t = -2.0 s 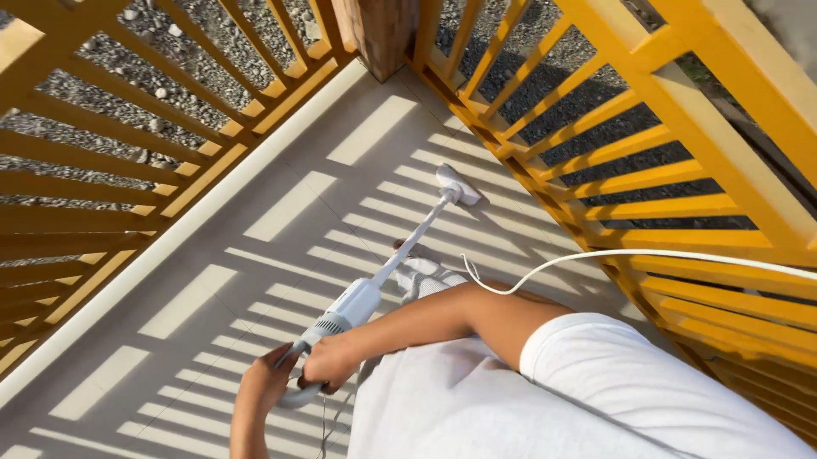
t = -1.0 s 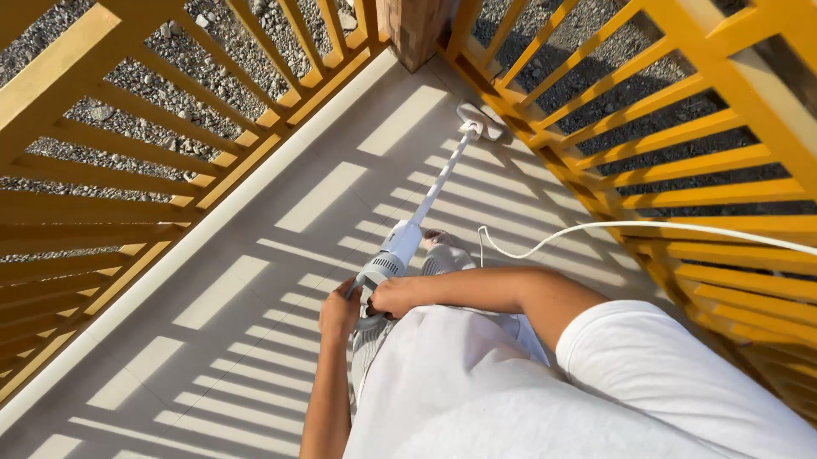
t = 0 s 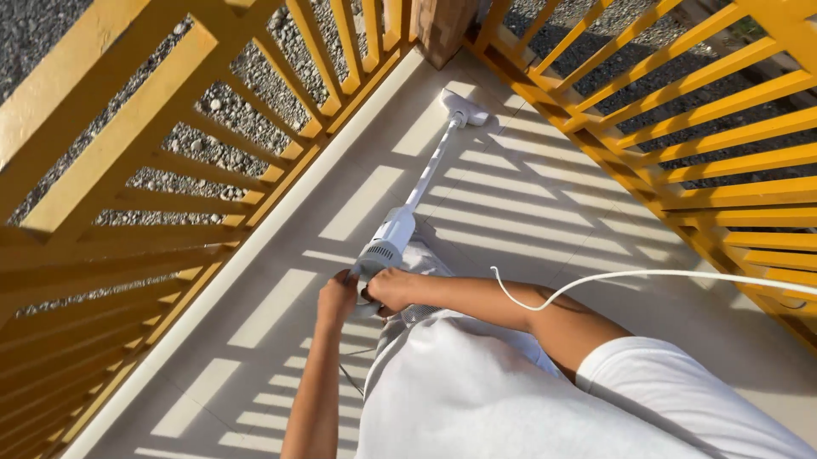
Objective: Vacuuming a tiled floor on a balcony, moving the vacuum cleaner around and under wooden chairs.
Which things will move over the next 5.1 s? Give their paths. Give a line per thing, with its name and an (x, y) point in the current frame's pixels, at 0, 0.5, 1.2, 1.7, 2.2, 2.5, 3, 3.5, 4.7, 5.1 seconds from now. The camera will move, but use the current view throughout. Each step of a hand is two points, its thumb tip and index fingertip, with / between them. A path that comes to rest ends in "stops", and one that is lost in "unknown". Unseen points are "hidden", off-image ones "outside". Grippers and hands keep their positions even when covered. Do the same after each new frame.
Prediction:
white corded stick vacuum cleaner: (397, 228) (380, 197) (384, 191) (266, 323) (250, 337) (353, 280) (318, 339) outside outside outside
left hand: (357, 275)/(351, 274) (328, 239)/(323, 243) (333, 229)/(332, 220) (185, 384)/(193, 362) (152, 395)/(174, 374) (292, 315)/(291, 298) (250, 389)/(258, 361) outside outside outside
right hand: (379, 315)/(382, 301) (343, 290)/(354, 278) (344, 276)/(348, 265) (192, 444)/(207, 423) (146, 453)/(166, 436) (287, 359)/(297, 352) (266, 413)/(274, 403) outside outside outside

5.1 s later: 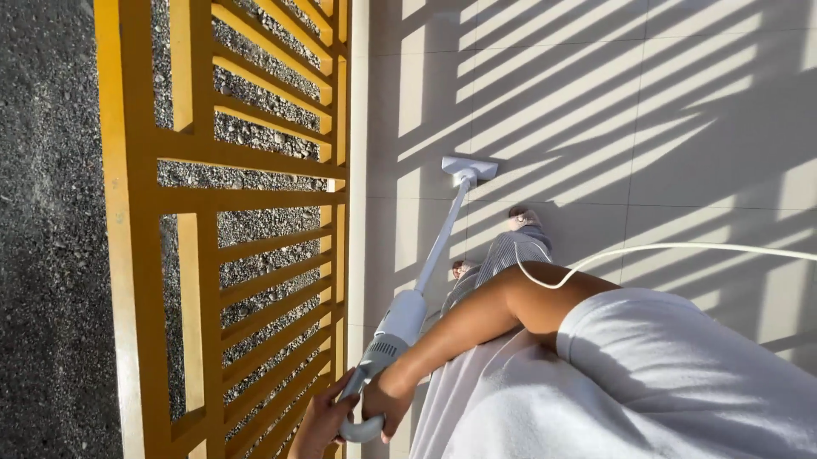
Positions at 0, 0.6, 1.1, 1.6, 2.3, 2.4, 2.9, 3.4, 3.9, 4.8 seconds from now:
white corded stick vacuum cleaner: (403, 317) (523, 136) (532, 165) (584, 105) (589, 329) (577, 358) (668, 303) (756, 123) (716, 188) (649, 172)
left hand: (354, 394)/(355, 370) (504, 204)/(488, 191) (506, 246)/(492, 226) (576, 176)/(557, 158) (570, 427)/(554, 382) outside/(549, 419) (654, 396)/(626, 356) (743, 197)/(708, 182) (706, 273)/(677, 264) (681, 255)/(645, 238)
right hand: (389, 439)/(389, 426) (523, 235)/(517, 225) (539, 264)/(531, 259) (605, 200)/(597, 203) outside/(600, 449) (550, 447)/(550, 444) (689, 431)/(665, 409) (783, 238)/(779, 220) (761, 311)/(741, 292) (694, 273)/(691, 266)

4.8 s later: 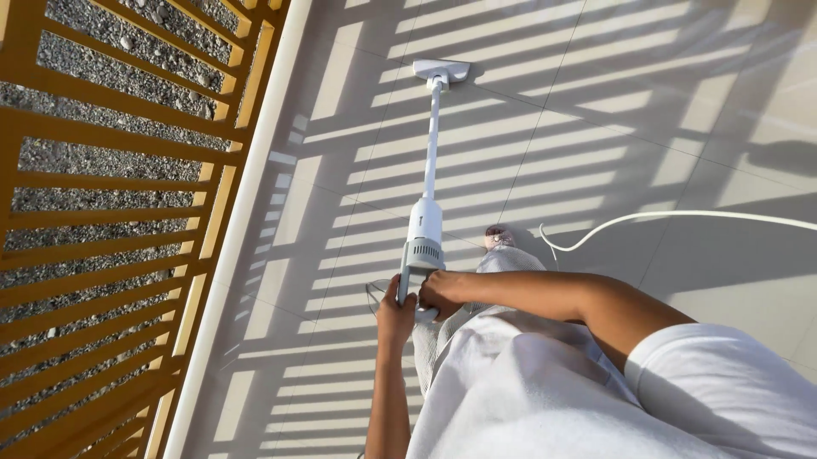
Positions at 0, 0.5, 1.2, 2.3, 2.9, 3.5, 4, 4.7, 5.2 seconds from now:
white corded stick vacuum cleaner: (425, 222) (316, 309) (258, 308) (245, 194) (268, 170) (119, 368) (138, 274) (203, 138) (131, 237)
left hand: (409, 297)/(401, 276) (263, 385)/(267, 364) (215, 379)/(221, 361) (205, 242)/(218, 231) (246, 219)/(253, 209) (48, 440)/(65, 423) (104, 327)/(118, 315) (178, 187)/(189, 179) (76, 303)/(95, 299)
right hand: (434, 316)/(437, 310) (303, 405)/(303, 392) (253, 399)/(262, 389) (233, 285)/(239, 277) (270, 255)/(279, 242) outside (108, 360)/(129, 347) (210, 216)/(219, 207) (100, 325)/(117, 323)

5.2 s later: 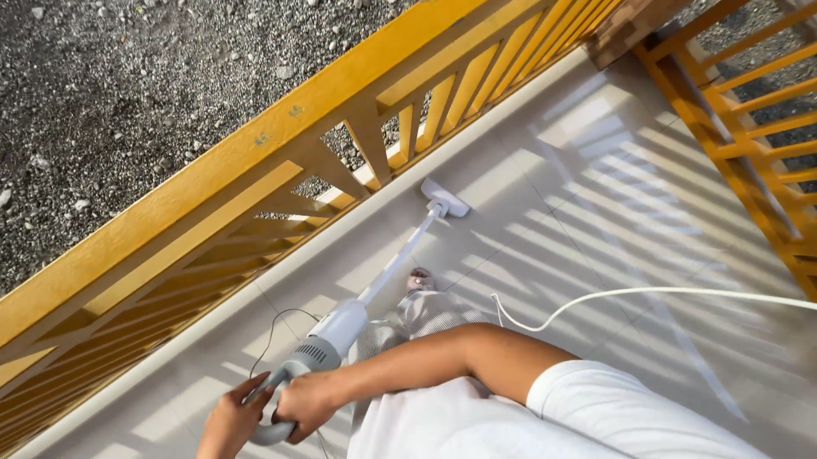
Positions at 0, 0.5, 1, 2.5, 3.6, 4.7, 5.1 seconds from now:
white corded stick vacuum cleaner: (341, 326) (429, 238) (359, 296) (383, 251) (245, 393) (532, 157) (495, 195)
left hand: (268, 390)/(270, 377) (389, 287)/(383, 269) (313, 343)/(315, 325) (351, 296)/(351, 278) outside/(182, 441) (507, 192)/(499, 176) (455, 239)/(449, 221)
right hand: (292, 439)/(291, 427) (406, 321)/(408, 310) (325, 384)/(337, 368) (364, 334)/(374, 322) outside (509, 228)/(515, 221) (461, 281)/(467, 270)

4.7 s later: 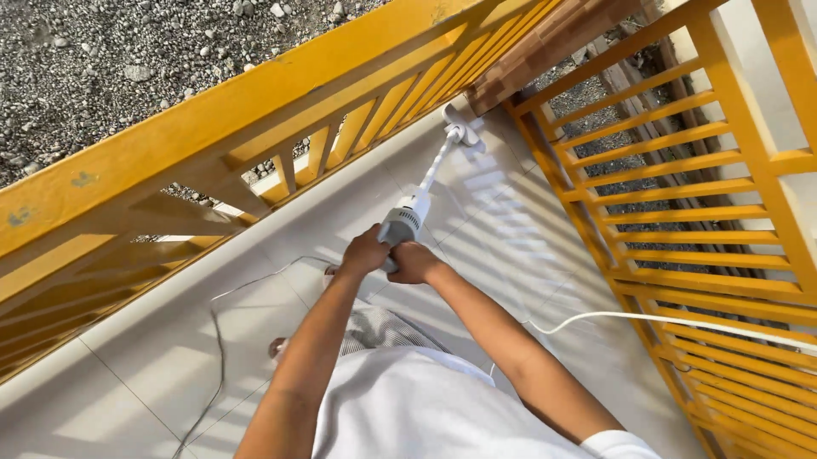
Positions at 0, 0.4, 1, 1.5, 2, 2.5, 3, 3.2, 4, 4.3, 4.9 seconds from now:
white corded stick vacuum cleaner: (412, 208) (377, 245) (382, 224) (362, 264) outside (225, 415) (404, 298) (416, 300) outside outside (335, 441)
left hand: (388, 242)/(381, 223) (332, 296)/(327, 273) (342, 271)/(335, 252) (329, 319)/(326, 294) outside outside (360, 337)/(362, 314) (377, 344)/(375, 321) outside outside outside
right hand: (390, 277)/(397, 269) (340, 336)/(347, 322) (347, 314)/(358, 300) (332, 351)/(347, 341) outside outside (359, 378)/(377, 365) (368, 386)/(392, 373) outside outside outside

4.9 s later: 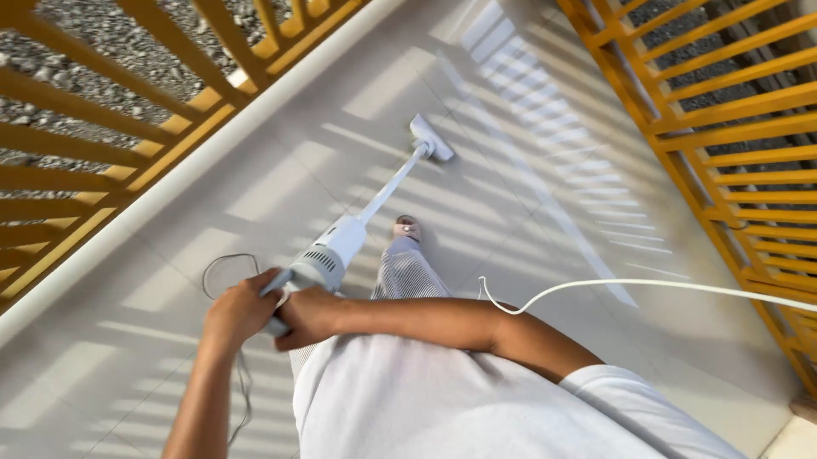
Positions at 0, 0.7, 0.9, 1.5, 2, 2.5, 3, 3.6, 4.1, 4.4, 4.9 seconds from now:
white corded stick vacuum cleaner: (341, 241) (490, 178) (463, 217) (343, 412) (368, 413) (499, 294) (555, 274) (488, 395) outside outside (579, 392)
left hand: (281, 294)/(281, 276) (456, 221)/(451, 207) (425, 263)/(420, 248) outside outside/(310, 454) (459, 334)/(452, 311) (527, 320)/(520, 297) (447, 452)/(443, 420) outside outside (540, 434)/(536, 406)
right hand: (279, 350)/(299, 334) (460, 258)/(474, 251) (429, 303)/(441, 293) outside outside (471, 385)/(478, 368) (531, 355)/(536, 344) outside outside outside outside

